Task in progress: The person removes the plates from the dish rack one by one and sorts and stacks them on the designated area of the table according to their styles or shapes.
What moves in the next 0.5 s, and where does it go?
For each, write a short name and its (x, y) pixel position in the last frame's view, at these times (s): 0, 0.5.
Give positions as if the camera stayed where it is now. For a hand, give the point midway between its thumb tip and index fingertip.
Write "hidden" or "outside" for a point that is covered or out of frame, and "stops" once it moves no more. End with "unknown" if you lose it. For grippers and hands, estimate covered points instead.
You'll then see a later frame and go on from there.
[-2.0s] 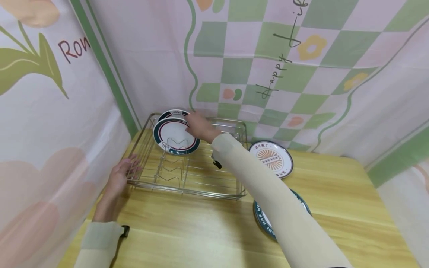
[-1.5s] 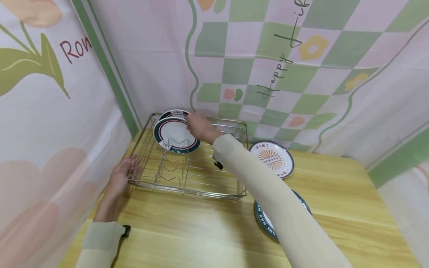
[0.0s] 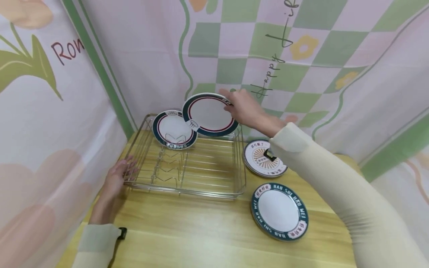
white plate with teal rim and red ring: (210, 115) (242, 113)
right hand: (231, 104) (269, 108)

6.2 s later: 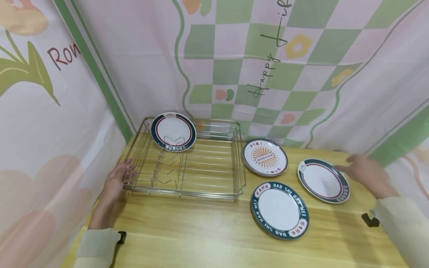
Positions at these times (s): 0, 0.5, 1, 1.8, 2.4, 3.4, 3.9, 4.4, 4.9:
white plate with teal rim and red ring: (174, 132) (174, 132) (174, 132) (174, 132) (173, 132) (175, 131) (186, 122) (214, 113) hidden
right hand: (350, 163) (301, 128) (253, 113) (202, 118) (196, 128) (198, 126) (210, 120) (238, 114) unknown

